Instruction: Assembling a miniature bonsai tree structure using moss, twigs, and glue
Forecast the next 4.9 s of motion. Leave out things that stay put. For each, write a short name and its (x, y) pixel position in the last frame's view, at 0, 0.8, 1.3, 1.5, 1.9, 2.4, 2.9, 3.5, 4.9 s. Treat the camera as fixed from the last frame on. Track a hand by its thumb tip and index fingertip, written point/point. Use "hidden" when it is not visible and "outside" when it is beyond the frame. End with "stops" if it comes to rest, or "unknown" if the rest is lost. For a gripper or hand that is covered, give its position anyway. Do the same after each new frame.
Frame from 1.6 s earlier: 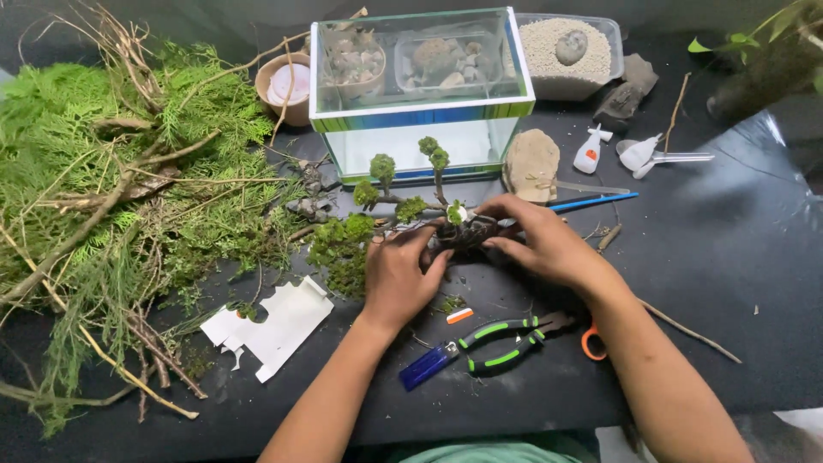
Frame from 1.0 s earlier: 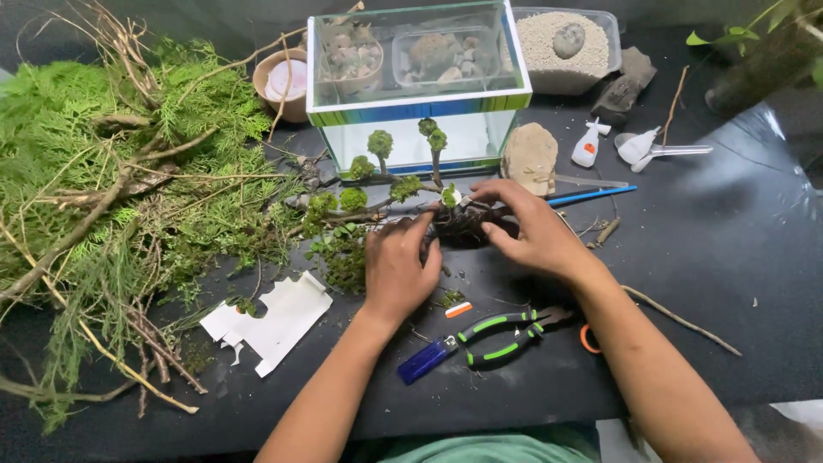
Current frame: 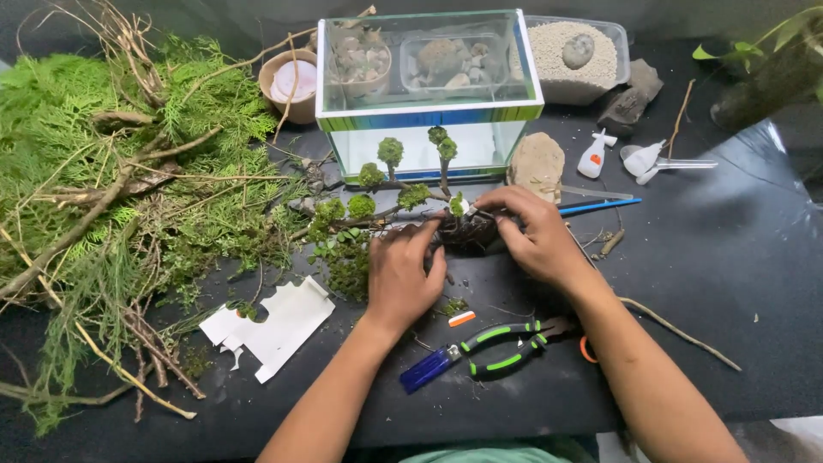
right hand: (503, 215)/(477, 207) (504, 213)/(480, 206) (507, 212)/(480, 204) (508, 212)/(479, 204) (502, 210)/(478, 204) (475, 208)/(474, 201) stops

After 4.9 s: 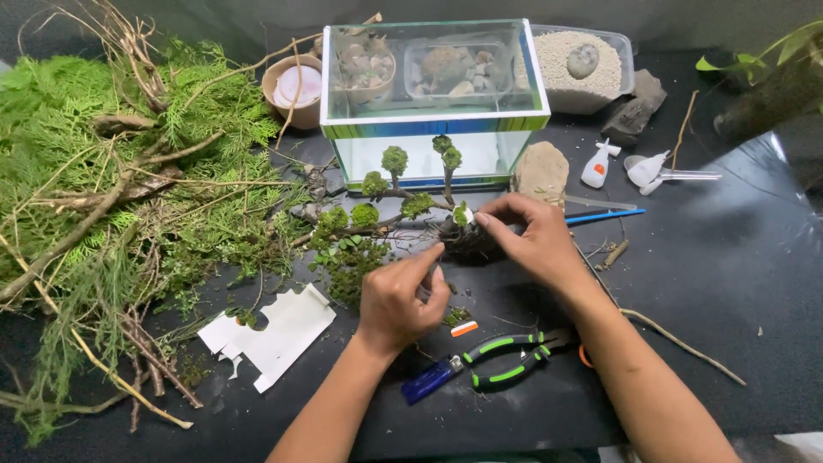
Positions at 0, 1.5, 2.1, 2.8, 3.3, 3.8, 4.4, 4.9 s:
small pale grey stone: (475, 219) (516, 273) (515, 275) (515, 275) (515, 275) hidden hidden hidden
blue lighter: (431, 379) (431, 379) (442, 374) (423, 361) (425, 328) (426, 298) stops
translucent hot glue stick: (601, 203) (601, 203) (598, 203) (626, 191) (519, 264) (495, 279) (484, 283) (485, 282)
left hand: (440, 271)/(448, 247) (414, 320)/(422, 313) (454, 360)/(442, 346) (426, 362)/(435, 327) (446, 273)/(436, 308) (420, 283)/(415, 318) (432, 277)/(443, 308) (433, 277)/(444, 309)
right hand: (480, 216)/(479, 212) (516, 283)/(520, 274) (615, 224)/(612, 208) (630, 196)/(618, 177) (509, 261)/(501, 249) (493, 276)/(488, 274) (482, 282)/(479, 277) (484, 279)/(481, 279)

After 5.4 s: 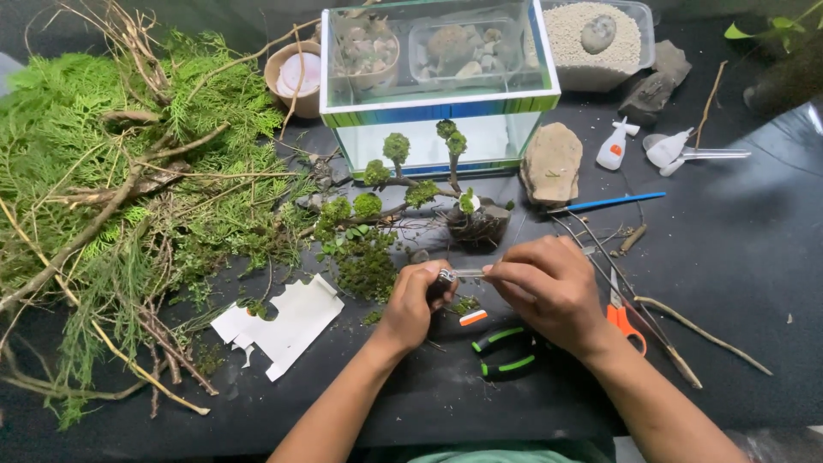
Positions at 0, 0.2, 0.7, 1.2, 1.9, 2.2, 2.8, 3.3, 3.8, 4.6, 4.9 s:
right hand: (495, 267)/(490, 275) (495, 268)/(490, 276) (487, 273)/(482, 269) (483, 275)/(479, 269) stops

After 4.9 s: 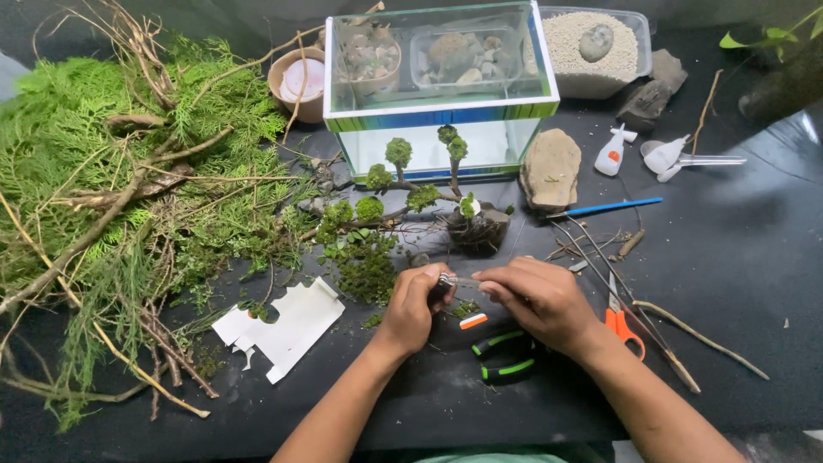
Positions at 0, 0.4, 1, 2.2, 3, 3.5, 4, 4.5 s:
small pale grey stone: hidden hidden hidden (521, 278) (472, 278) (470, 278) stops
translucent hot glue stick: (490, 286) (490, 285) (495, 286) (552, 271) (551, 274) (530, 280) (537, 263) (544, 256)
left hand: (438, 269)/(450, 302) (439, 269)/(450, 302) (440, 269)/(452, 304) (451, 307)/(446, 290) (480, 300)/(463, 262) (473, 297)/(437, 270) (474, 299)/(433, 277) (469, 299)/(436, 282)
right hand: (485, 284)/(475, 281) (483, 282)/(472, 280) (481, 281)/(472, 276) (531, 283)/(521, 272) (523, 271)/(500, 244) (516, 278)/(502, 271) (509, 270)/(501, 270) (497, 271)/(501, 283)

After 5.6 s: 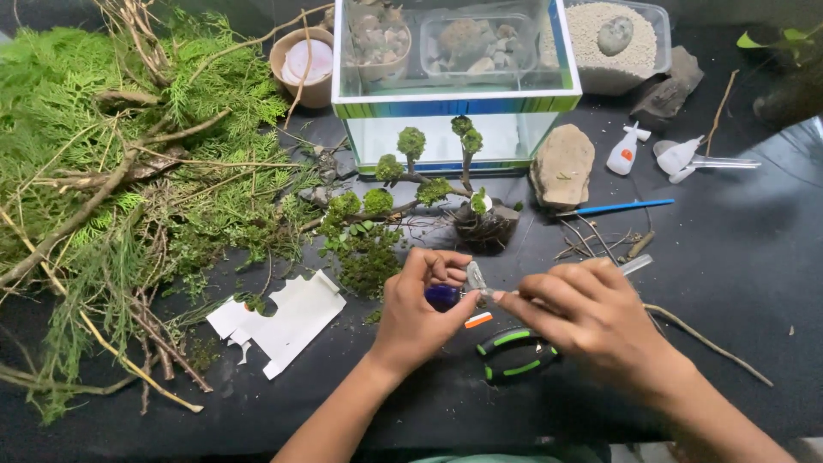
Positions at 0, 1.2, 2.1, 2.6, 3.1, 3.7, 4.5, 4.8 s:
small pale grey stone: (476, 278) (477, 275) (491, 275) (488, 274) (522, 207) (493, 200) stops
translucent hot glue stick: (566, 286) (578, 268) (599, 222) (626, 218) stops
left hand: (479, 294)/(442, 282) (478, 296)/(432, 280) (492, 298)/(447, 282) (495, 293)/(445, 272) (484, 278)/(465, 262) (480, 282)/(463, 239) (484, 282)/(468, 238) (485, 281)/(469, 236)
right hand: (528, 312)/(499, 294) (544, 260)/(541, 248) (568, 234)/(577, 212) (493, 290)/(494, 278) (535, 209)/(525, 203) (510, 203)/(498, 198) (519, 212)/(493, 200) (507, 207)/(493, 197)

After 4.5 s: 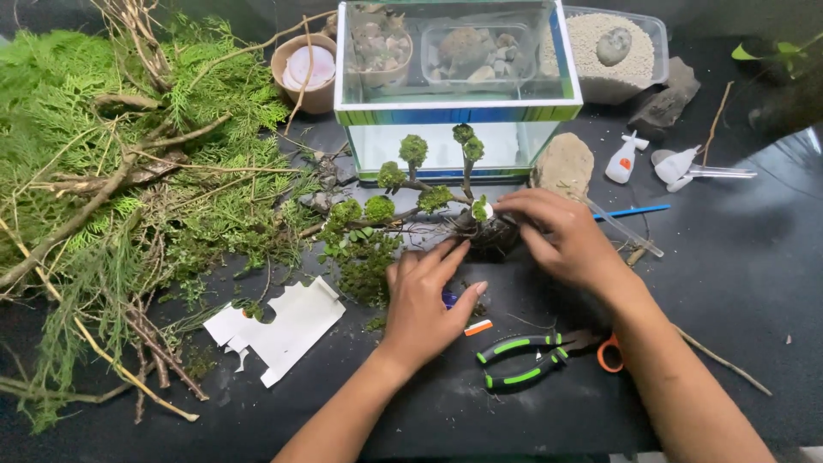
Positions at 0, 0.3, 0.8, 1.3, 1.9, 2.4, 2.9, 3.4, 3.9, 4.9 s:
right hand: (518, 220)/(492, 207) (507, 215)/(492, 205) (503, 214)/(493, 206) (504, 213)/(496, 207) (512, 227)/(493, 205) (516, 232)/(496, 209) (518, 232)/(502, 198) (517, 233)/(497, 208) (521, 229)/(500, 205) (529, 232)/(504, 202)

